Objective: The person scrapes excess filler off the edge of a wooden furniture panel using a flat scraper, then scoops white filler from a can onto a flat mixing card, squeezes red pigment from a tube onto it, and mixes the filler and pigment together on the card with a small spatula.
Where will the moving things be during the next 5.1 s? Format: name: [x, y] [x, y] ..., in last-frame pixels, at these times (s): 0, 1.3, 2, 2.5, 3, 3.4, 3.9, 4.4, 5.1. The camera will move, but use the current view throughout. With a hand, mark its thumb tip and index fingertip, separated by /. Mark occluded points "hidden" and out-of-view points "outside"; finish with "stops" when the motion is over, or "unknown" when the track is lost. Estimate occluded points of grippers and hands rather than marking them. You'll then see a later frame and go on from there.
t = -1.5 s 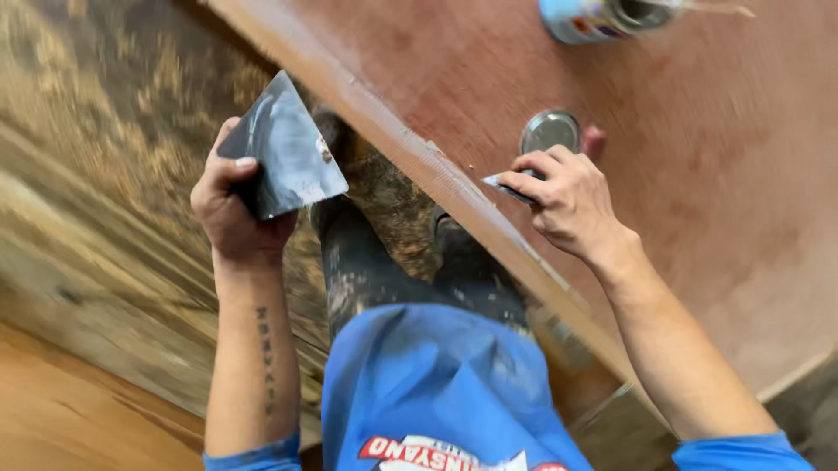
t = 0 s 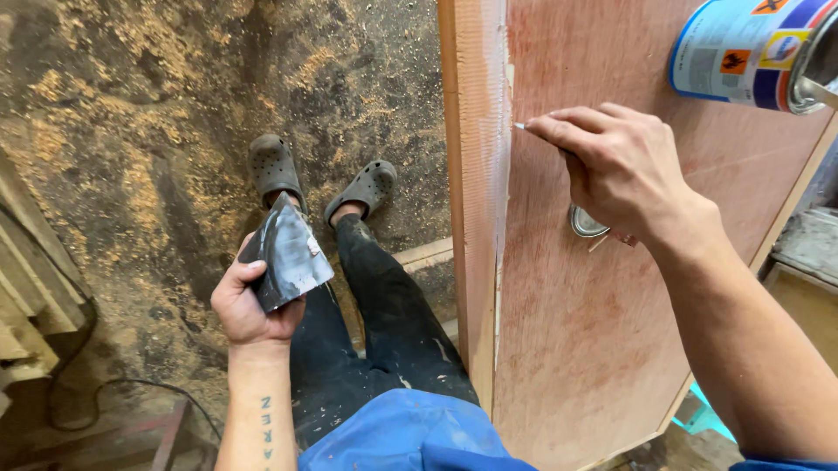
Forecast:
flat metal scraper blade: [284, 255] [306, 249] [307, 242] [314, 241] [307, 238] [307, 253] [508, 304] [646, 271] [444, 326]
dark flat metal scraper blade: [540, 135] [532, 233] [542, 91] [519, 38] [523, 178] [496, 292] [576, 376] [609, 432] [383, 406]
left hand: [253, 264]/[270, 220] [276, 257]/[291, 214] [277, 248]/[290, 209] [286, 244]/[299, 204] [277, 245]/[296, 200] [276, 263]/[298, 219] [495, 300]/[493, 280] [650, 246]/[650, 219] [459, 294]/[479, 285]
right hand: [566, 147]/[530, 123] [571, 260]/[521, 223] [558, 93]/[538, 82] [548, 45]/[519, 34] [543, 196]/[504, 172] [520, 311]/[488, 281] [599, 379]/[589, 340] [630, 420]/[636, 409] [440, 404]/[436, 371]

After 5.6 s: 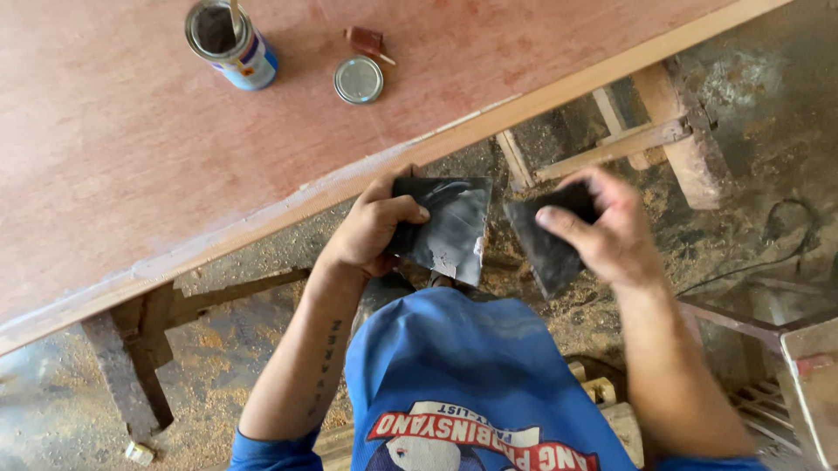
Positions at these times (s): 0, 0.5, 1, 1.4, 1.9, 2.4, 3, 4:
flat metal scraper blade: [443, 226] [509, 268] [530, 265] [536, 245] [503, 230] [498, 257] [464, 223] [469, 225]
dark flat metal scraper blade: [553, 237] [600, 273] [588, 287] [572, 288] [567, 273] [557, 266] [570, 264] [527, 269]
left hand: [419, 211]/[430, 188] [488, 249]/[492, 226] [520, 259]/[515, 237] [524, 259]/[520, 234] [490, 235]/[485, 211] [478, 237]/[484, 217] [432, 221]/[435, 190] [445, 220]/[435, 207]
right hand: [550, 220]/[559, 211] [586, 266]/[599, 242] [574, 275]/[595, 261] [559, 271]/[576, 259] [558, 265]/[569, 250] [540, 260]/[566, 238] [582, 251]/[581, 251] [533, 291]/[527, 271]

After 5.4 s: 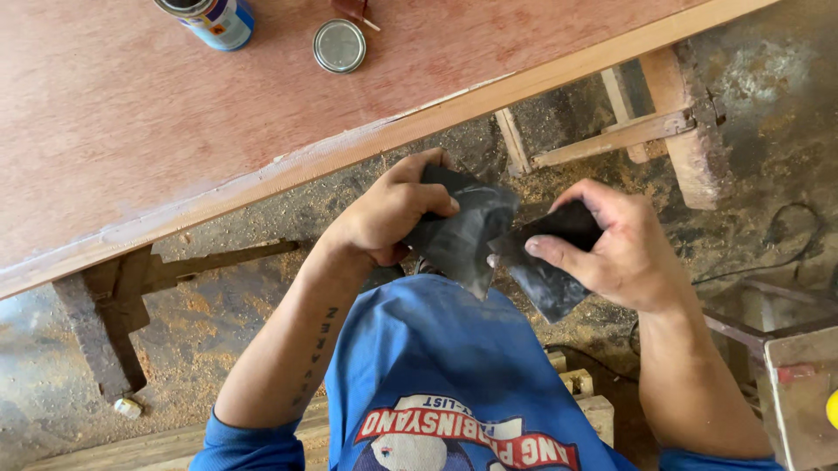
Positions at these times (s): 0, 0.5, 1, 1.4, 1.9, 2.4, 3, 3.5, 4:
flat metal scraper blade: [458, 226] [430, 238] [382, 164] [327, 155] [280, 149] [270, 118] stops
dark flat metal scraper blade: [547, 260] [504, 252] [450, 239] [412, 220] [392, 219] [399, 139] [383, 140] [382, 126] [382, 121]
left hand: [451, 202]/[460, 182] [419, 205]/[425, 205] [368, 144]/[377, 139] [310, 137]/[330, 133] [261, 133]/[277, 129] [249, 101]/[265, 91] [256, 98]/[268, 92] stops
right hand: [535, 246]/[550, 222] [490, 262]/[504, 232] [455, 233]/[459, 224] [431, 221]/[449, 211] [416, 224]/[427, 191] [393, 143]/[393, 135] [363, 159]/[365, 152] [366, 149]/[365, 142] [363, 145]/[361, 140]

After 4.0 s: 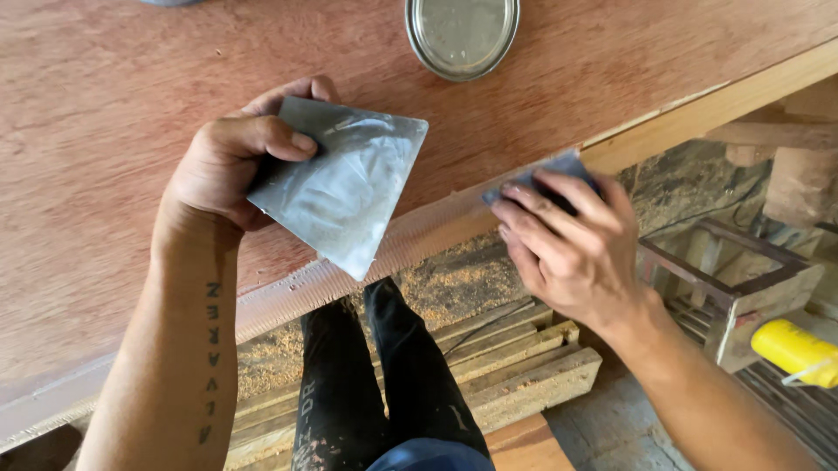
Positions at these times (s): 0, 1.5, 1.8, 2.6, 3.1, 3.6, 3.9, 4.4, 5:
flat metal scraper blade: [339, 178] [339, 183] [346, 186] [355, 200] [355, 201] [353, 196] [349, 192] [339, 190] [328, 202]
dark flat metal scraper blade: [541, 183] [588, 183] [586, 169] [500, 219] [466, 233] [547, 203] [599, 184] [617, 182] [615, 195]
left hand: [297, 146]/[319, 116] [303, 144]/[329, 110] [311, 147]/[333, 121] [319, 161]/[350, 138] [321, 160]/[348, 137] [317, 157]/[345, 131] [312, 154]/[334, 129] [299, 155]/[322, 129] [289, 163]/[314, 135]
right hand: [498, 221]/[494, 209] [553, 214]/[545, 195] [593, 177]/[592, 152] [501, 235]/[507, 206] [468, 255]/[472, 220] [429, 275]/[422, 250] [578, 214]/[569, 180] [572, 224]/[563, 200] [581, 217]/[575, 199]

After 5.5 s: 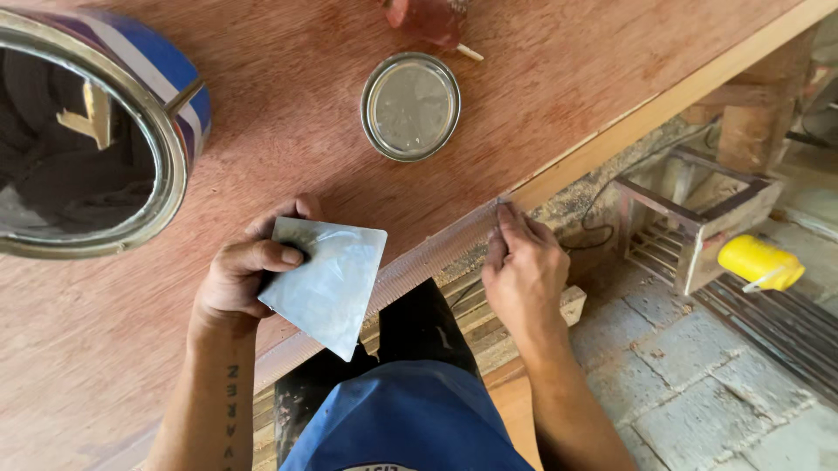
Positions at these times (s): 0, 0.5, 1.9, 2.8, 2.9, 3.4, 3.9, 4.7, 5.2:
flat metal scraper blade: [325, 281] [321, 285] [326, 274] [330, 267] [328, 262] [479, 299] [712, 241] [645, 186] [697, 165]
dark flat metal scraper blade: [501, 216] [501, 245] [494, 225] [545, 192] [499, 219] [618, 322] [688, 357] [732, 274] [774, 213]
left hand: [290, 255]/[304, 231] [288, 259]/[300, 240] [288, 253]/[306, 223] [296, 248]/[314, 220] [293, 243]/[311, 215] [442, 285]/[432, 278] [695, 235]/[695, 234] [633, 209]/[643, 172] [686, 182]/[695, 180]
right hand: [500, 231]/[505, 204] [476, 263]/[467, 239] [482, 239]/[492, 210] [542, 202]/[538, 178] [506, 231]/[490, 220] [705, 321]/[643, 276] [728, 345]/[692, 323] [731, 287]/[720, 270] [768, 221]/[777, 211]

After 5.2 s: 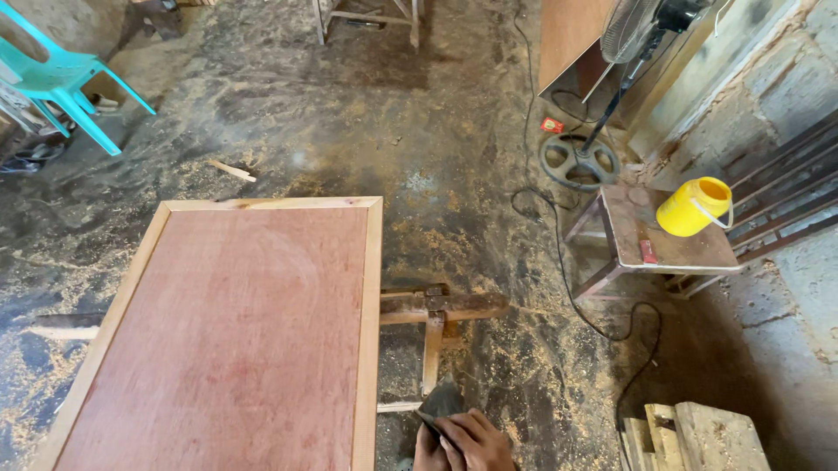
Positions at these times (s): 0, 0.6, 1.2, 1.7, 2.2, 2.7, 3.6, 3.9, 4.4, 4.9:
flat metal scraper blade: [441, 403] [392, 404] [408, 340] [420, 346] [434, 400] [430, 425] [451, 356] [457, 361] [403, 365] [406, 352]
dark flat metal scraper blade: [439, 427] [400, 392] [410, 372] [441, 310] [453, 351] [456, 334] [461, 305] [447, 308] [471, 308] [458, 318]
left hand: [449, 415]/[458, 400] [415, 411]/[405, 385] [422, 361]/[404, 322] [436, 355]/[427, 320] [455, 396]/[455, 383] [454, 397]/[451, 380] [466, 370]/[447, 340] [465, 379]/[445, 346] [387, 365]/[406, 337] [417, 353]/[386, 322]
right hand: [443, 433]/[442, 419] [406, 397]/[399, 377] [416, 386]/[408, 366] [442, 324]/[430, 300] [455, 358]/[441, 341] [453, 389]/[437, 373] [456, 315]/[443, 303] [449, 306]/[443, 304] [476, 297]/[478, 308] [462, 326]/[450, 320]

